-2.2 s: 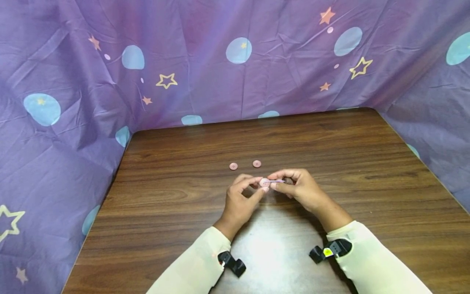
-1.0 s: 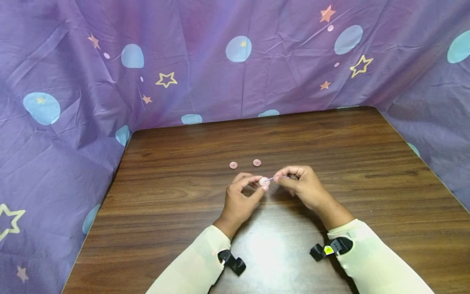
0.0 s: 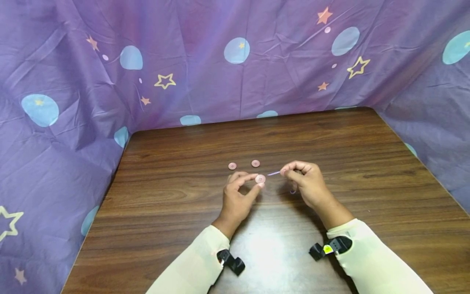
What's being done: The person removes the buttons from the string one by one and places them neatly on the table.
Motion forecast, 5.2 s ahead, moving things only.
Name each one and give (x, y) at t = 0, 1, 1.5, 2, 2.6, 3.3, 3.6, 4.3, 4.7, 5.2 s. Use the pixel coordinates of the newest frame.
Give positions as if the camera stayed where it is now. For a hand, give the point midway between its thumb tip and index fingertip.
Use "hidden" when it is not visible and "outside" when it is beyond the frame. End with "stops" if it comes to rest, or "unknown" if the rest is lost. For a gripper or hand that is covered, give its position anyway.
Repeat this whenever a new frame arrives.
pink button: (260, 179) (264, 166) (268, 160) (269, 156) (271, 156) (276, 158) stops
left hand: (266, 179) (270, 166) (273, 160) (274, 156) (278, 155) (282, 157) stops

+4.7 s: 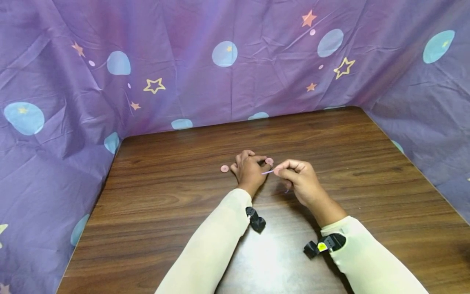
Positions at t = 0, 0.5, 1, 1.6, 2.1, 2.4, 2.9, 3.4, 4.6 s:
left hand: (274, 160) (275, 160) (275, 160) (274, 159) (270, 158) (267, 158) (262, 167) (260, 174) (253, 179)
right hand: (282, 171) (282, 171) (281, 171) (281, 170) (284, 171) (282, 164) (281, 165) (274, 170) (269, 175)

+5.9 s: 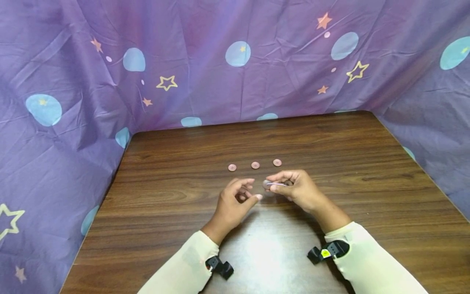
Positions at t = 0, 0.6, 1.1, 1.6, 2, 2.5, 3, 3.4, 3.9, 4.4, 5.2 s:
gray button: (267, 184) (261, 188) (260, 190) (259, 190) (256, 189) (250, 186) (242, 180) (235, 177) stops
light purple string: (278, 184) (274, 187) (273, 188) (272, 187) (270, 186) (267, 185) (267, 184) (267, 184) (267, 184) (267, 185) (275, 185)
left hand: (264, 188) (266, 190) (266, 191) (266, 191) (263, 190) (258, 187) (250, 180) (244, 177) stops

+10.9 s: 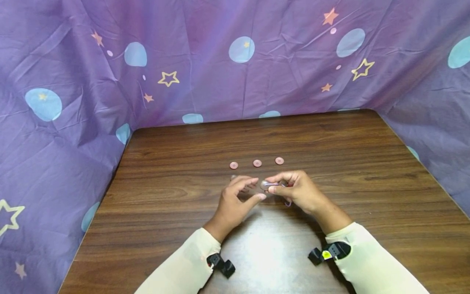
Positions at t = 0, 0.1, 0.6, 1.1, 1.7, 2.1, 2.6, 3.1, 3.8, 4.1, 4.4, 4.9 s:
gray button: hidden (264, 185) (261, 189) (261, 189) (260, 188) (259, 187) (257, 186) (257, 179) (251, 173) (252, 174) (255, 174) (258, 176)
left hand: (267, 187) (267, 188) (268, 189) (269, 189) (268, 189) (267, 187) (265, 186) (264, 178) (257, 173) (259, 174) (262, 175) (266, 176)

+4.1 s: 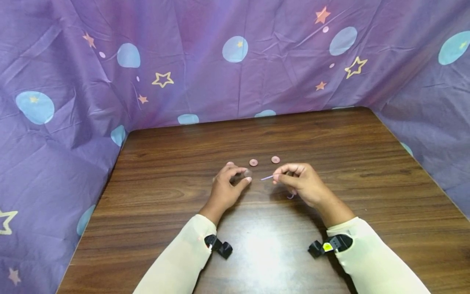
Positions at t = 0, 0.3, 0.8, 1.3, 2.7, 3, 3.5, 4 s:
light purple string: (272, 176) (271, 176) (272, 176) (271, 177) (284, 171) (285, 169) (286, 169) (299, 166)
right hand: (280, 176) (280, 176) (280, 176) (280, 177) (293, 168) (294, 167) (295, 167) (300, 164)

